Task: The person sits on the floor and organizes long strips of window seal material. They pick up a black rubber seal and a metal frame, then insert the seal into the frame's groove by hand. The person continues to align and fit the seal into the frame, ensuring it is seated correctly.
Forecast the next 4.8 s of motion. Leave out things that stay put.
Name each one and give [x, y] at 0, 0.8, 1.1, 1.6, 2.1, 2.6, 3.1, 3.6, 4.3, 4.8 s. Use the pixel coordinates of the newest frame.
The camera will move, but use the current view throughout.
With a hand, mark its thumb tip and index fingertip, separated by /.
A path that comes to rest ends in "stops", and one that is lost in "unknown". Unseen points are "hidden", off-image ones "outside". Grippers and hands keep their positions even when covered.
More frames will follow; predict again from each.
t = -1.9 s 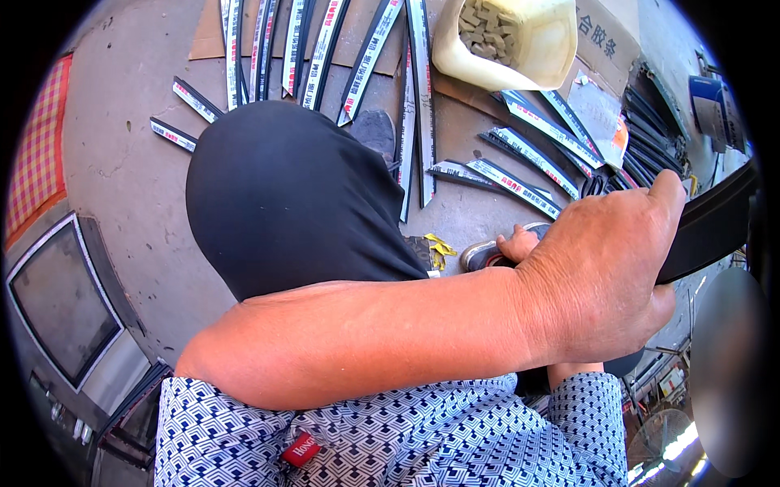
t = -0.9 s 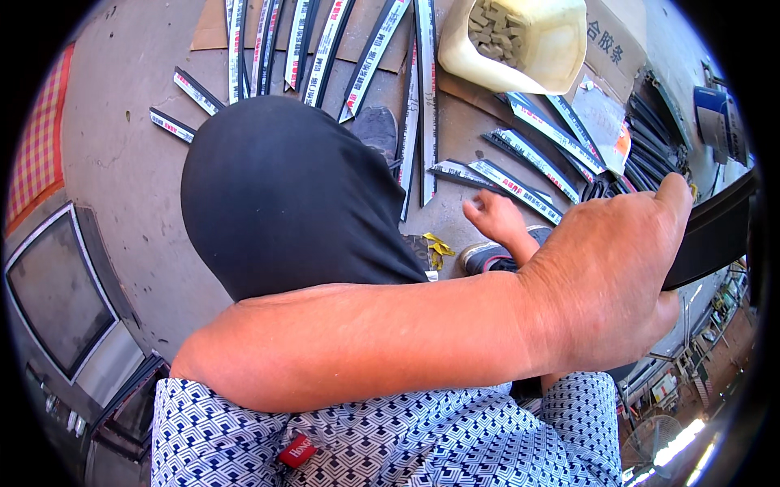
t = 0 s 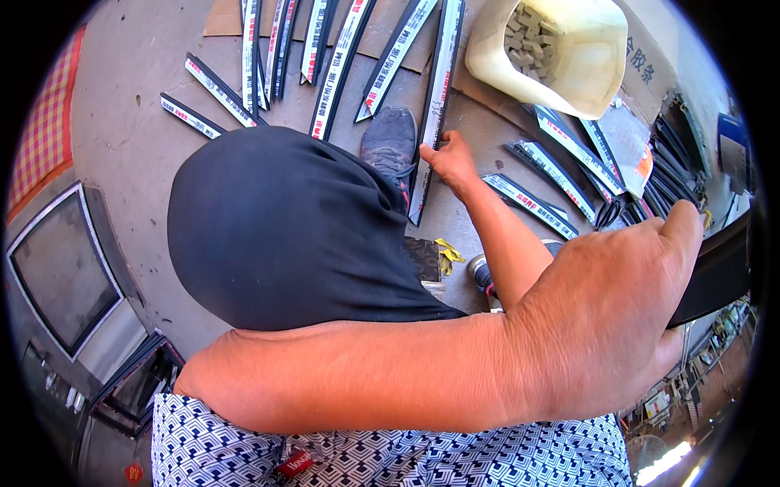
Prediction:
short black frame profile with corner connectors: [709, 275] [706, 273] [705, 270] [721, 227] [679, 158] [619, 162] [609, 187] [617, 194] [617, 207] [625, 200]
pair of long black frame profiles with white printed film: [435, 103] [435, 105] [435, 106] [489, 114] [727, 324] [696, 358] [686, 335] [692, 334] [694, 343] [711, 407]
left hand: [652, 329]/[661, 259] [657, 327]/[667, 247] [650, 324]/[660, 238] [655, 292]/[661, 205] [689, 243]/[681, 195] [672, 163]/[650, 162] [650, 196]/[629, 184] [643, 225]/[629, 199] [633, 242]/[621, 213] [628, 249]/[622, 217]
right hand: [421, 147]/[443, 138] [417, 146]/[433, 146] [413, 147]/[427, 143] [442, 156]/[456, 149] [496, 203]/[515, 170] [675, 274]/[676, 230] [679, 264]/[682, 230] [700, 274]/[695, 253] [692, 290]/[692, 253] [673, 289]/[681, 258]

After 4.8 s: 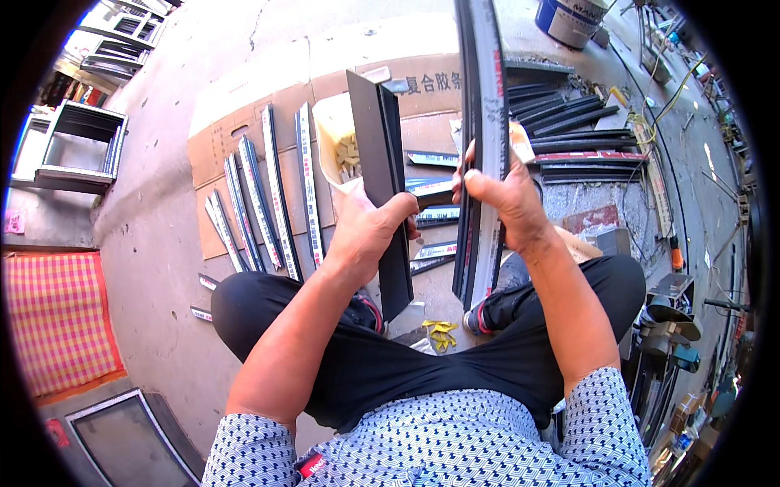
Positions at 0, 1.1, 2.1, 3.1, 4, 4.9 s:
short black frame profile with corner connectors: [384, 189] [355, 183] [364, 191] [374, 188] [426, 203] [424, 202]
pair of long black frame profiles with white printed film: [485, 144] [403, 151] [407, 150] [575, 134] [606, 130] [601, 134]
left hand: [416, 202]/[408, 194] [382, 169]/[385, 169] [388, 172]/[393, 167] [403, 188]/[398, 179] [448, 228]/[443, 217] [448, 230]/[439, 208]
right hand: [465, 176]/[466, 157] [443, 255]/[429, 227] [413, 224]/[409, 194] [603, 128]/[603, 78] [651, 127]/[654, 102] [631, 124]/[638, 109]

